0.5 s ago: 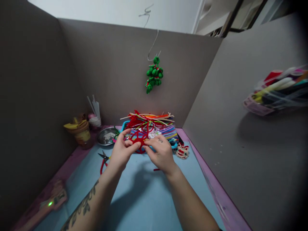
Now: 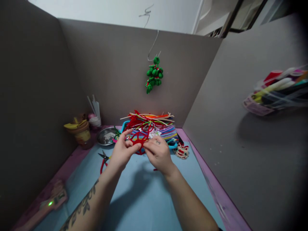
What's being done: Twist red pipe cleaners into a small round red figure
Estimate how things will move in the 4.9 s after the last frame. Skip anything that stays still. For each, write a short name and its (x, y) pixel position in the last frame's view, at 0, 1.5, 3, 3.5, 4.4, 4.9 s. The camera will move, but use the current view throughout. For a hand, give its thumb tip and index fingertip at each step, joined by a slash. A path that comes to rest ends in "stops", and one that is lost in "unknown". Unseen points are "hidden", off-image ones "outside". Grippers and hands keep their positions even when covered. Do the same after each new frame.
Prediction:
left hand: (141, 143)/(133, 131) (135, 137)/(127, 127) (141, 143)/(135, 134) (142, 146)/(137, 136) (143, 143)/(133, 131) (140, 140)/(130, 130)
right hand: (145, 146)/(141, 148) (150, 138)/(149, 136) (148, 143)/(150, 146) (146, 145)/(147, 148) (146, 140)/(147, 145) (152, 136)/(151, 138)

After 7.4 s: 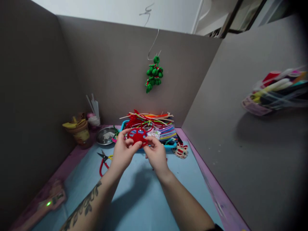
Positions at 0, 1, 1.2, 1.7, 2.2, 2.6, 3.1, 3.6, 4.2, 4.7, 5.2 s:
round red pipe cleaner figure: (138, 138) (135, 136) (135, 136) (134, 136) (134, 137) (133, 136) (131, 135) (132, 136) (139, 138) (140, 140) (138, 141)
left hand: (141, 141)/(132, 131) (138, 139)/(128, 130) (138, 139)/(128, 131) (137, 138)/(127, 130) (138, 138)/(129, 129) (138, 138)/(129, 127) (135, 137)/(126, 126) (137, 138)/(129, 126) (138, 139)/(134, 130) (140, 141)/(134, 131) (142, 145)/(135, 132)
right hand: (142, 143)/(143, 141) (145, 144)/(141, 138) (146, 144)/(142, 136) (143, 145)/(138, 135) (141, 144)/(138, 135) (140, 146)/(135, 135) (139, 146)/(137, 141) (146, 141)/(142, 137) (147, 142)/(144, 143) (146, 143)/(145, 145) (145, 143)/(143, 145)

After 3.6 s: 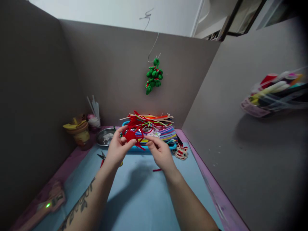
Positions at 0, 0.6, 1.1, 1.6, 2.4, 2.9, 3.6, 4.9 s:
round red pipe cleaner figure: (132, 137) (139, 139) (140, 141) (138, 142) (137, 143) (134, 139) (136, 138) (141, 146)
left hand: (137, 140)/(129, 127) (138, 140)/(134, 131) (140, 142)/(134, 133) (142, 146)/(135, 133) (142, 147)/(135, 135) (139, 141)/(131, 131) (140, 142)/(133, 132) (145, 152)/(140, 138)
right hand: (146, 143)/(142, 138) (146, 143)/(144, 144) (146, 144)/(145, 146) (145, 144)/(143, 146) (144, 145)/(141, 146) (142, 151)/(140, 145) (144, 146)/(138, 143) (150, 140)/(151, 137)

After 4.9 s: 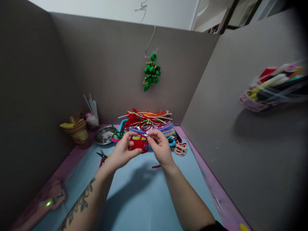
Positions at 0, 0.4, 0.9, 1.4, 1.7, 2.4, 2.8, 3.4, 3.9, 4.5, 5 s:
round red pipe cleaner figure: (140, 143) (137, 138) (138, 138) (144, 133) (141, 136) (135, 135) (135, 136) (135, 136) (135, 136) (143, 132) (138, 135)
left hand: (143, 149)/(138, 136) (137, 138)/(133, 130) (137, 139)/(131, 129) (136, 138)/(129, 130) (137, 138)/(128, 128) (136, 135)/(129, 129) (137, 136)/(128, 129) (137, 138)/(126, 131) (136, 137)/(126, 129) (137, 137)/(130, 129) (139, 137)/(132, 130)
right hand: (149, 138)/(149, 135) (145, 139)/(144, 139) (146, 138)/(145, 142) (151, 137)/(149, 140) (149, 138)/(147, 141) (142, 143)/(140, 143) (142, 143)/(140, 142) (142, 143)/(140, 145) (143, 142)/(143, 137) (146, 139)/(145, 141) (144, 142)/(142, 143)

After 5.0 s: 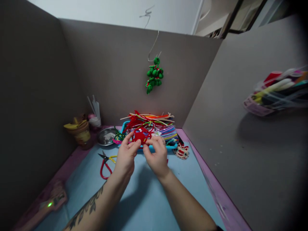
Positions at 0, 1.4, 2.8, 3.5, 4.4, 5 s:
round red pipe cleaner figure: (141, 137) (141, 137) (148, 134) (141, 137) (140, 137) (139, 136)
left hand: (141, 139)/(135, 132) (144, 140)/(131, 130) (146, 144)/(133, 134) (143, 142)/(130, 131) (143, 140)/(132, 132) (141, 139)/(130, 131)
right hand: (146, 144)/(144, 145) (153, 139)/(153, 135) (156, 137)/(153, 138) (149, 141)/(146, 143) (150, 139)/(149, 140) (154, 139)/(150, 141)

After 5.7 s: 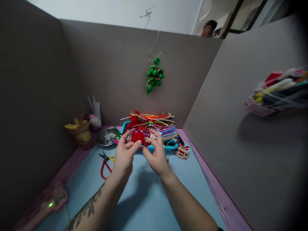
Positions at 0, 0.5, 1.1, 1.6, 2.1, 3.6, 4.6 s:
right hand: (144, 147)/(144, 144) (148, 144)/(145, 143) (149, 143)/(148, 145) (149, 143)/(147, 144) (149, 142)/(148, 145) (152, 139)/(151, 142) (148, 141)/(148, 143)

